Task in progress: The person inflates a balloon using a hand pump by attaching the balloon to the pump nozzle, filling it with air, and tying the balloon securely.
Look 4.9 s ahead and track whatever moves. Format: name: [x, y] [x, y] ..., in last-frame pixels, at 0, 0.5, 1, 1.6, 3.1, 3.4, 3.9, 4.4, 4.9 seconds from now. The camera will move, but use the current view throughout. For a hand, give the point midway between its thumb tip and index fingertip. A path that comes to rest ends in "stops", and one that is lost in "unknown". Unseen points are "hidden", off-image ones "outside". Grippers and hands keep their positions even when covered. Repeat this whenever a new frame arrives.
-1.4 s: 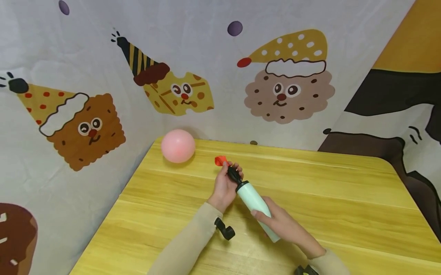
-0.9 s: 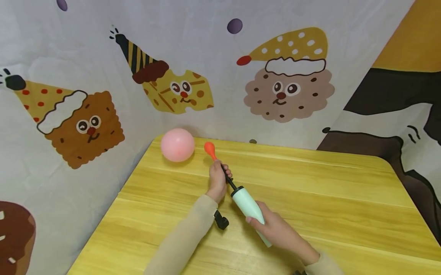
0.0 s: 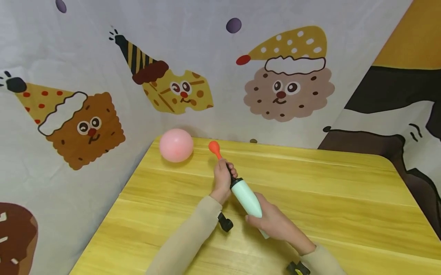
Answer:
red balloon: [214, 147] [208, 143] [216, 143] [199, 140] [212, 148] [204, 142] [198, 142] [207, 149] [195, 139]
mint green hand pump: [246, 198] [253, 208] [247, 194] [250, 208] [248, 201] [249, 203] [252, 212] [243, 200] [254, 214]
left hand: [227, 161] [222, 156] [227, 157] [213, 154] [226, 164] [218, 157] [213, 156] [222, 165] [208, 154]
right hand: [249, 205] [256, 214] [249, 201] [253, 215] [250, 208] [253, 211] [255, 220] [246, 206] [258, 221]

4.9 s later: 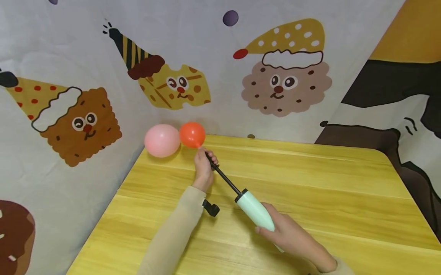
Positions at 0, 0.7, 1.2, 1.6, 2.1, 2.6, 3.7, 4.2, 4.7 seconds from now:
red balloon: [192, 135] [207, 144] [184, 128] [190, 138] [199, 143] [179, 131] [196, 139] [191, 138] [203, 143]
mint green hand pump: [252, 209] [241, 196] [253, 208] [246, 202] [239, 193] [255, 204] [245, 198] [248, 204] [242, 196]
left hand: [206, 150] [219, 160] [201, 144] [206, 153] [216, 158] [199, 143] [211, 154] [208, 153] [219, 160]
right hand: [256, 215] [244, 202] [257, 216] [249, 209] [242, 200] [261, 211] [248, 204] [252, 211] [244, 202]

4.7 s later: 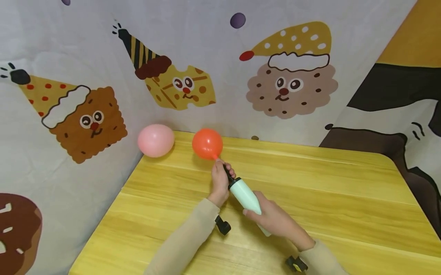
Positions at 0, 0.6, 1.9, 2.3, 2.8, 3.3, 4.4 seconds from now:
red balloon: [207, 144] [191, 136] [199, 132] [205, 137] [203, 129] [201, 133] [197, 130]
mint green hand pump: [245, 197] [257, 211] [258, 211] [249, 199] [249, 197] [255, 204] [258, 204]
left hand: [223, 161] [208, 152] [214, 150] [222, 157] [218, 149] [219, 153] [216, 149]
right hand: [247, 203] [261, 217] [261, 217] [250, 205] [253, 205] [257, 210] [262, 209]

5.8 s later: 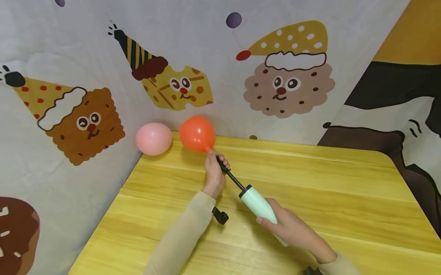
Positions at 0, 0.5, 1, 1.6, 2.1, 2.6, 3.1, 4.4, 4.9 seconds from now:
red balloon: [197, 134] [203, 142] [191, 133] [203, 139] [204, 138] [190, 133] [201, 139] [201, 142] [197, 138]
mint green hand pump: [256, 203] [246, 197] [257, 206] [248, 198] [247, 197] [255, 208] [246, 198] [246, 201] [245, 196]
left hand: [216, 153] [223, 162] [210, 150] [222, 160] [218, 157] [208, 152] [219, 159] [218, 162] [215, 157]
right hand: [260, 209] [247, 201] [261, 212] [249, 203] [250, 203] [259, 214] [248, 203] [249, 205] [248, 202]

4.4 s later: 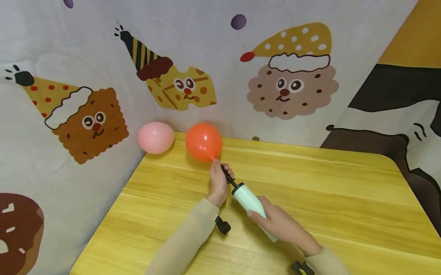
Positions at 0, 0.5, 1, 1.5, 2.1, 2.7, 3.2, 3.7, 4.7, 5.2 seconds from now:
red balloon: [204, 142] [201, 138] [195, 133] [202, 142] [196, 139] [203, 141] [204, 145] [203, 148] [212, 146] [223, 149]
mint green hand pump: [249, 202] [247, 196] [261, 209] [248, 199] [253, 203] [253, 203] [247, 199] [245, 202] [296, 193] [312, 193]
left hand: [221, 162] [218, 158] [212, 154] [222, 163] [213, 156] [221, 160] [224, 164] [220, 166] [228, 164] [237, 170]
right hand: [251, 206] [250, 202] [265, 214] [250, 204] [258, 208] [256, 208] [249, 203] [249, 207] [302, 196] [319, 197]

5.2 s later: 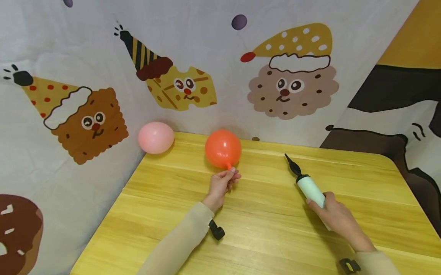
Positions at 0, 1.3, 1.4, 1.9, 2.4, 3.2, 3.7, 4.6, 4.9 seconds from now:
red balloon: [223, 149] [241, 151] [244, 150] [252, 156] [249, 156] [231, 165] [218, 163] [227, 168] [228, 168]
mint green hand pump: [312, 192] [320, 197] stops
left hand: [238, 170] [252, 181] [254, 182] [261, 187] [263, 196] [255, 181] [240, 175] [252, 192] [250, 197]
right hand: [319, 197] [275, 183] [270, 182] [254, 184] [254, 184] [254, 191] [259, 195] [256, 199] [259, 202]

